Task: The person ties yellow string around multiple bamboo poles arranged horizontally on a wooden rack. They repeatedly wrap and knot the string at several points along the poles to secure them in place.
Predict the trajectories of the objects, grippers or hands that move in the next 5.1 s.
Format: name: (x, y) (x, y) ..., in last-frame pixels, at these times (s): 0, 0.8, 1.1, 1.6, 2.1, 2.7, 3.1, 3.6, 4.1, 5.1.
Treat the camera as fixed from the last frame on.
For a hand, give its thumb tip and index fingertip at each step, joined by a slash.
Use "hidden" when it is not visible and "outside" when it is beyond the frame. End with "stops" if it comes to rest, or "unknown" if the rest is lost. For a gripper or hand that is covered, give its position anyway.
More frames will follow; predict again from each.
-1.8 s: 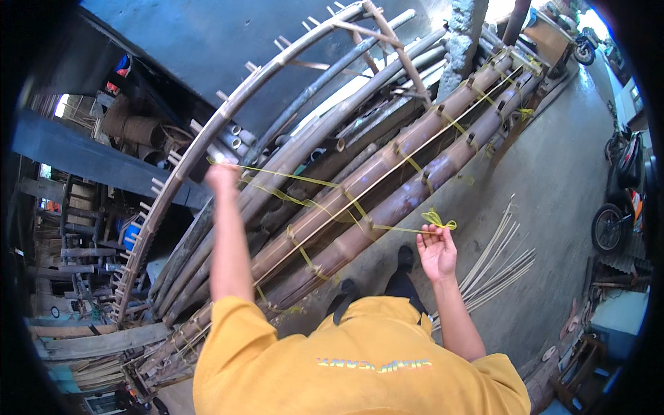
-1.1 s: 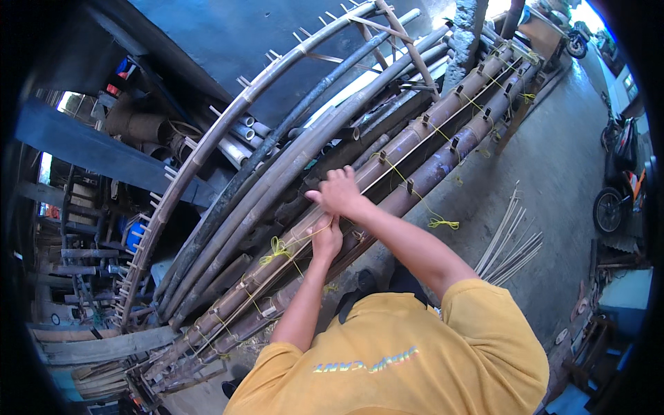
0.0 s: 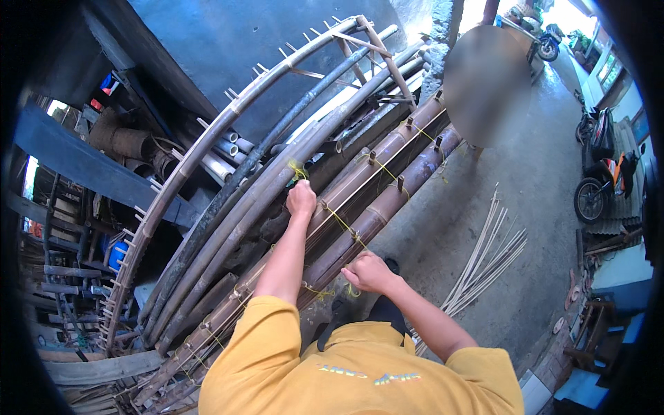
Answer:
yellow string: (309, 287) (275, 254) (257, 265) (279, 259) (211, 308) (211, 308) (211, 308) (211, 308) (211, 308) hidden
yellow string: (250, 308) (250, 308) (250, 308) (250, 308) (250, 308) (235, 314) (247, 284) (262, 313) (248, 309) (247, 294)
left hand: (308, 181)/(306, 185) (298, 264)/(291, 259) (292, 259)/(291, 253) (265, 218)/(270, 217) (246, 294)/(244, 291) (273, 277)/(274, 276) (263, 290)/(267, 289) (263, 296)/(266, 292) (230, 261)/(235, 260) (145, 286)/(146, 294)
right hand: (346, 272)/(355, 274) (293, 263)/(289, 273) (259, 243)/(271, 248) (307, 306)/(316, 308) (287, 330)/(279, 336) (184, 343)/(196, 341) (240, 278)/(253, 270) (267, 344)/(280, 341) (261, 348)/(274, 349) (257, 337)/(265, 334)

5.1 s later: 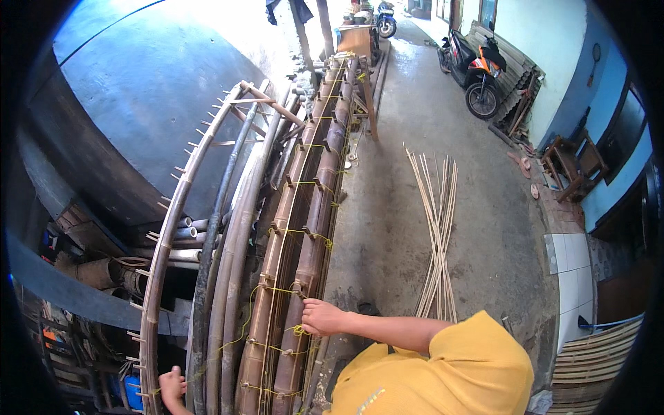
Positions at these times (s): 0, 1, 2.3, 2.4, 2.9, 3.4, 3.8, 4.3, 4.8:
yellow string: (261, 388) (261, 388) (253, 389) (221, 378) (270, 396) (262, 391) (266, 354) stops
left hand: (175, 365)/(180, 375) (272, 343)/(271, 341) (275, 384)/(266, 385) (269, 386)/(262, 384) (261, 384)/(265, 383) (168, 378)/(169, 374) outside outside/(269, 414) (211, 404)/(219, 400)
right hand: (305, 328)/(311, 323) (235, 340)/(245, 326) (245, 413)/(248, 414) outside (301, 413)/(311, 406) (308, 381)/(308, 386) (297, 411)/outside outside/(242, 410) outside

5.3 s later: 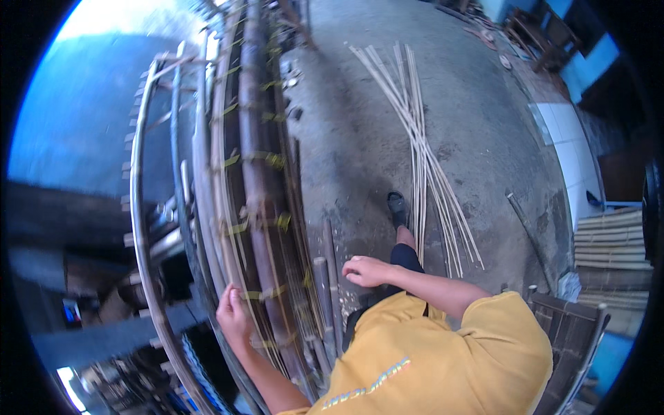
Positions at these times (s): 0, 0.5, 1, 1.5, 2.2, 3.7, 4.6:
long thin bamboo strip: hidden (417, 134) (415, 139) (404, 20) (231, 92) (236, 13) (239, 21)
left hand: (234, 292)/(233, 285) (424, 211)/(418, 201) (428, 203)/(423, 199) (394, 146)/(386, 145) (226, 160)/(229, 168) (243, 7)/(242, 9) (248, 11)/(249, 15)
right hand: (350, 278)/(346, 274) (419, 166)/(419, 168) (425, 166)/(428, 165) (415, 52)/(412, 55) (230, 115)/(229, 126) (280, 4)/(280, 7) (225, 11)/(227, 14)

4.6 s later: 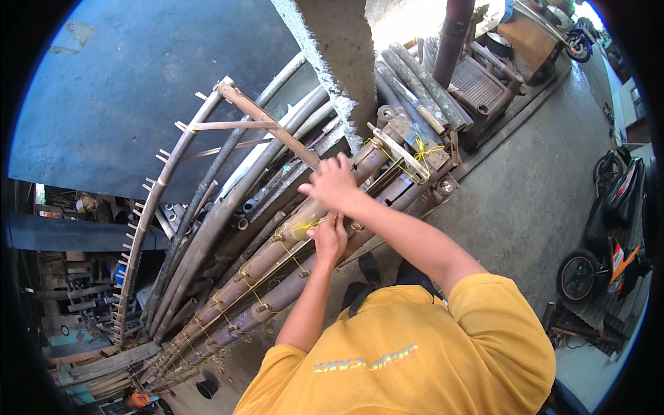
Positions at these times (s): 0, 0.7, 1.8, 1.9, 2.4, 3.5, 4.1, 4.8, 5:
yellow string: (407, 158) (407, 158) (374, 194) (374, 191) (378, 193) (393, 157) stops
yellow string: (324, 220) (339, 216) stops
yellow string: hidden hidden hidden hidden hidden (252, 294) (252, 294) (254, 300) (224, 317)
left hand: (339, 218)/(338, 218) (306, 165)/(306, 166) (387, 173)/(380, 168) (387, 173)/(382, 169) (382, 160)/(385, 164) (299, 253)/(291, 250) (281, 240)/(287, 241) (264, 288)/(260, 281) (262, 282)/(263, 278)
right hand: (304, 190)/(318, 175) (360, 270)/(371, 272) (354, 181)/(363, 171) (354, 162)/(363, 152) (411, 219)/(420, 225) (266, 273)/(265, 276) (308, 303)/(322, 305) (270, 297)/(266, 304) (219, 280)/(229, 273)

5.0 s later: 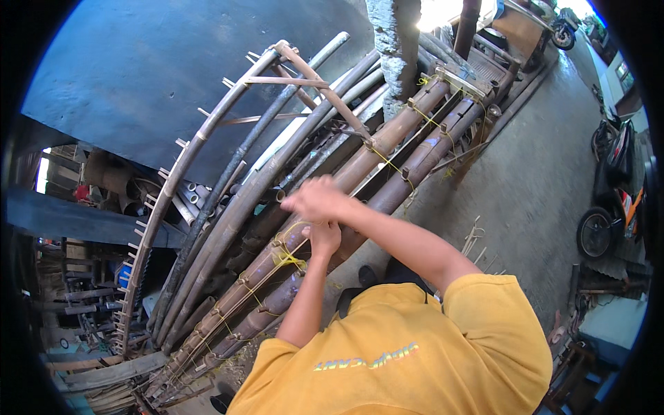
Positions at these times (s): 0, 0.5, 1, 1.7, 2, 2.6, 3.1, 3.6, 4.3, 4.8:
yellow string: (301, 244) (342, 210) (342, 208) (344, 212) (344, 212) (344, 212) (344, 212) (344, 212) (344, 212) hidden
yellow string: hidden hidden hidden (273, 255) (289, 262) (292, 258) stops
yellow string: hidden hidden hidden (253, 297) (253, 297) (253, 297) (236, 290) (251, 297) (246, 300) (246, 300)
yellow string: hidden hidden hidden hidden hidden hidden (231, 311) (228, 317) (223, 327) (192, 340)
left hand: (341, 210)/(339, 209) (320, 189)/(326, 191) (307, 171)/(307, 175) (295, 246)/(297, 240) (289, 250)/(292, 248) (256, 233)/(258, 233) (259, 279)/(258, 273) (231, 257)/(239, 257) (233, 309)/(232, 304) (228, 307)/(232, 303)
right hand: (296, 198)/(305, 196) (359, 260)/(373, 266) (429, 272)/(424, 275) (257, 232)/(274, 227) (293, 298)/(311, 298) (285, 331)/(283, 328) (231, 265)/(248, 261) (280, 319)/(292, 328) (248, 322)/(243, 328) (206, 334)/(221, 339)

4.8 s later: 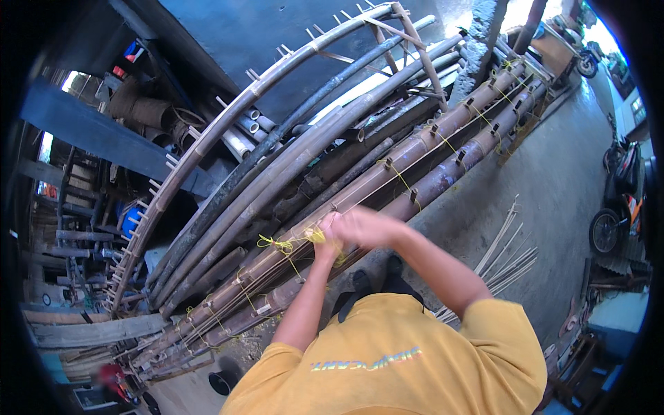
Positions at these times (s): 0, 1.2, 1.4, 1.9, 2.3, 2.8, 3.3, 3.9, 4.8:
yellow string: (313, 237) (313, 252) (313, 252) (313, 252) (313, 252) (313, 252) (313, 252) hidden hidden
yellow string: (294, 268) (221, 306) (252, 285) (272, 281) (217, 312) (217, 312) (217, 312) (217, 312) hidden
yellow string: hidden hidden hidden hidden hidden (231, 298) (224, 309) (216, 294) (239, 304)
left hand: (337, 215)/(337, 213) (300, 255)/(293, 247) (294, 252)/(295, 245) (273, 214)/(281, 214) (254, 227)/(254, 222) (262, 284)/(260, 278) (260, 285)/(257, 280) (251, 284)/(256, 280) (207, 278)/(209, 273)
right hand: (330, 233)/(346, 244) (242, 286)/(250, 280) (267, 242)/(282, 238) (301, 310)/(316, 311) (278, 333)/(275, 325) (184, 324)/(196, 321) (225, 323)/(229, 318) (210, 298)/(222, 302) (304, 332)/(295, 333)

